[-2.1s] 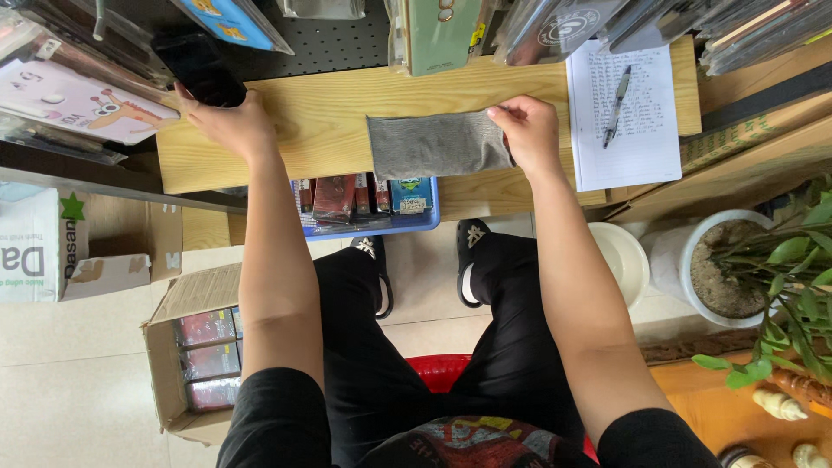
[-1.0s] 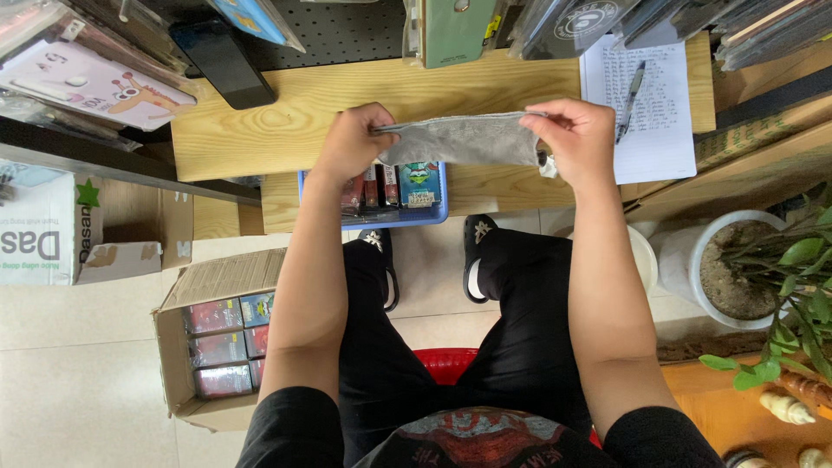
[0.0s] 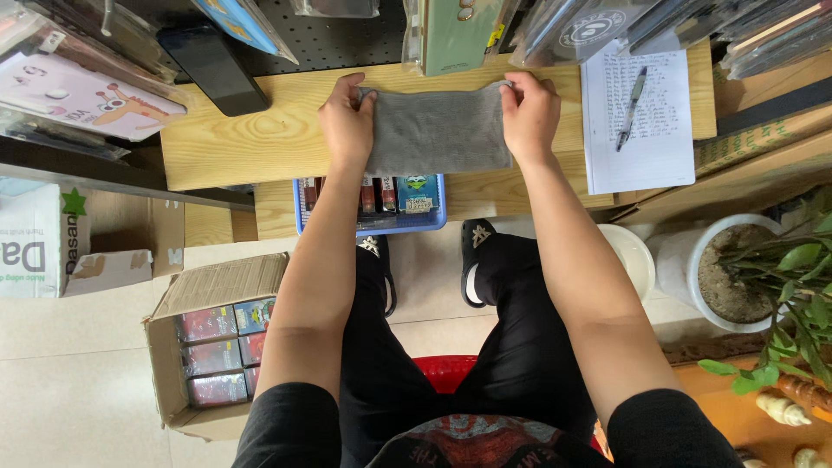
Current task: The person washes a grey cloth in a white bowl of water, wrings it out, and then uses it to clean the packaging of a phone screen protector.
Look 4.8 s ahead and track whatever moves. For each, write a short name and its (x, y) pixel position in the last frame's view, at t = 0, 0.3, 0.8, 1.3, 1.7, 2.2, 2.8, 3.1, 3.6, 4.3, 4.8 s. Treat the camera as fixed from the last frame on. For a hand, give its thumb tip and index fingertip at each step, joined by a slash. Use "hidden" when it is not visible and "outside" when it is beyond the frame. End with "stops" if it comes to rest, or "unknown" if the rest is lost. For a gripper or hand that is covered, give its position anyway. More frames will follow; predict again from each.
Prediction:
grey cloth: (437, 130) (435, 130) (433, 129) (433, 129) (433, 129) (437, 127) (443, 155) (436, 127) (434, 115) stops
left hand: (373, 98)/(365, 81) (379, 108)/(383, 95) (432, 144)/(403, 100) (412, 141)/(366, 95) (428, 162)/(399, 108) (379, 183)/(392, 149) (351, 124)/(343, 124) (360, 99)/(359, 98) (419, 123)/(409, 84) (409, 126)/(374, 81) (363, 173)/(368, 158)
right hand: (505, 91)/(506, 80) (486, 85)/(496, 65) (420, 144)/(419, 108) (468, 137)/(485, 94) (433, 159)/(436, 117) (493, 180)/(478, 140) (539, 114)/(542, 103) (508, 85)/(510, 76) (418, 124)/(417, 93) (470, 121)/(491, 79) (501, 167)/(501, 148)

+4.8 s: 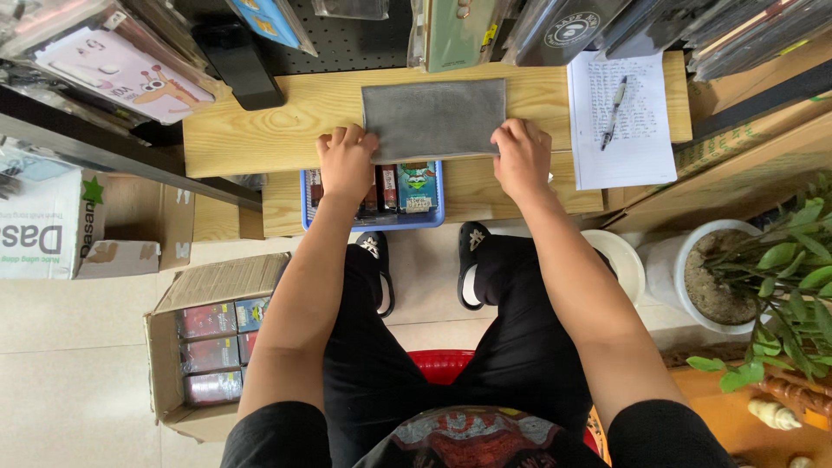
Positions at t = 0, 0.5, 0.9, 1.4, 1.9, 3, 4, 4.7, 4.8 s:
grey cloth: (433, 120) (438, 149) (437, 136) (436, 144) (438, 159) (440, 159) (430, 159) (449, 184) (451, 199)
left hand: (369, 169)/(374, 154) (355, 126)/(355, 118) (348, 122)/(346, 128) (351, 123)/(350, 138) (442, 161)/(435, 160) (449, 165)/(437, 159) (400, 163)/(395, 157) (420, 194)/(429, 170) (443, 206)/(436, 183)
right hand: (497, 166)/(496, 148) (528, 125)/(535, 107) (539, 118)/(543, 108) (526, 115)/(528, 111) (449, 160)/(455, 147) (451, 157)/(454, 153) (465, 162)/(467, 163) (461, 175)/(462, 145) (450, 184)/(448, 153)

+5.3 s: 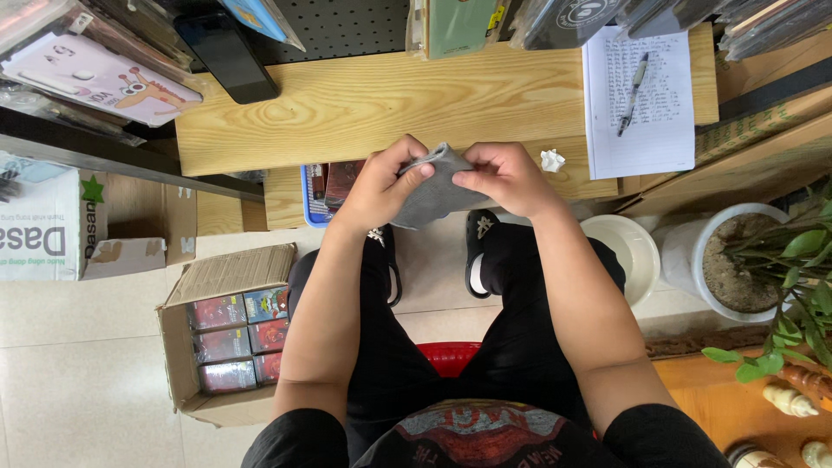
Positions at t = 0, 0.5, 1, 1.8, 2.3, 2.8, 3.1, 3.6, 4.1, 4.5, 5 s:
grey cloth: (435, 189) (417, 155) (422, 149) (434, 104) (437, 103) (437, 103) (438, 118) (443, 159) (433, 213) (438, 185) (451, 175)
left hand: (432, 173)/(429, 174) (371, 134)/(374, 141) (376, 125)/(382, 132) (422, 114)/(421, 99) (431, 123)/(411, 82) (411, 116)/(395, 74) (362, 122)/(351, 106) (417, 156)/(422, 145) (438, 198)/(437, 183) (405, 160)/(413, 135) (395, 138)/(399, 146)
right hand: (456, 182)/(457, 181) (473, 154)/(469, 147) (459, 138)/(454, 114) (443, 111)/(443, 89) (435, 127)/(452, 80) (429, 170)/(418, 125) (427, 158)/(413, 146) (475, 138)/(469, 133) (463, 166)/(422, 192) (455, 168)/(439, 169) (486, 169)/(474, 159)

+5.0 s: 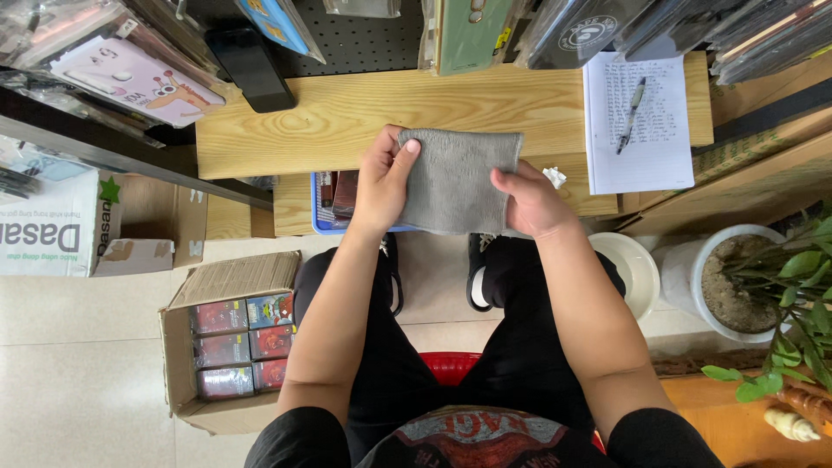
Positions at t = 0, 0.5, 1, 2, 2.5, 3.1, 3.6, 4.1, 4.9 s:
grey cloth: (458, 182) (413, 176) (462, 169) (521, 121) (502, 149) (483, 178) (501, 167) (432, 220) (403, 233)
dark red screen protector box: (346, 190) (346, 190) (354, 188) (364, 186) (433, 225) (418, 168) (380, 168) (435, 196) (395, 166)
left hand: (406, 146)/(409, 154) (399, 140)/(402, 149) (393, 137)/(402, 136) (387, 198)/(354, 190) (418, 231)/(413, 202) (370, 131)/(411, 113) (323, 139)/(379, 130) (402, 173)/(456, 178) (343, 147)/(404, 138)
right hand: (491, 177)/(480, 168) (434, 234)/(439, 145) (479, 158)/(468, 133) (559, 113)/(538, 101) (514, 137)/(506, 131) (443, 183)/(447, 165) (486, 195)/(490, 162) (420, 259)/(410, 213) (386, 282)/(374, 232)

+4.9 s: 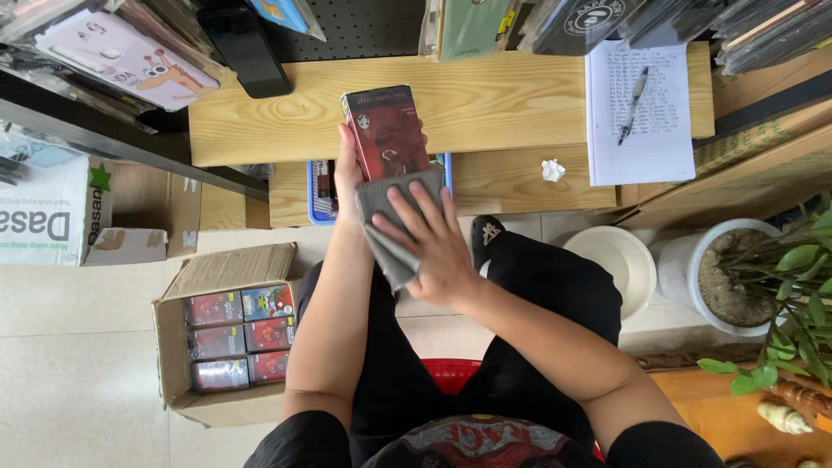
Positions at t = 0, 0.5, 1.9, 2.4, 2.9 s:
grey cloth: (400, 224) (436, 181) (469, 159) (500, 165) (453, 218)
dark red screen protector box: (393, 156) (428, 201) (457, 222) (409, 175) (412, 182)
left hand: (339, 135)/(401, 127) (409, 141)/(463, 159) (469, 175)/(490, 187) (385, 164)/(394, 149) (394, 160)/(405, 149)
right hand: (384, 274)/(371, 222) (412, 224)/(413, 175) (469, 191)/(470, 135) (517, 195)/(506, 161) (456, 268)/(437, 200)

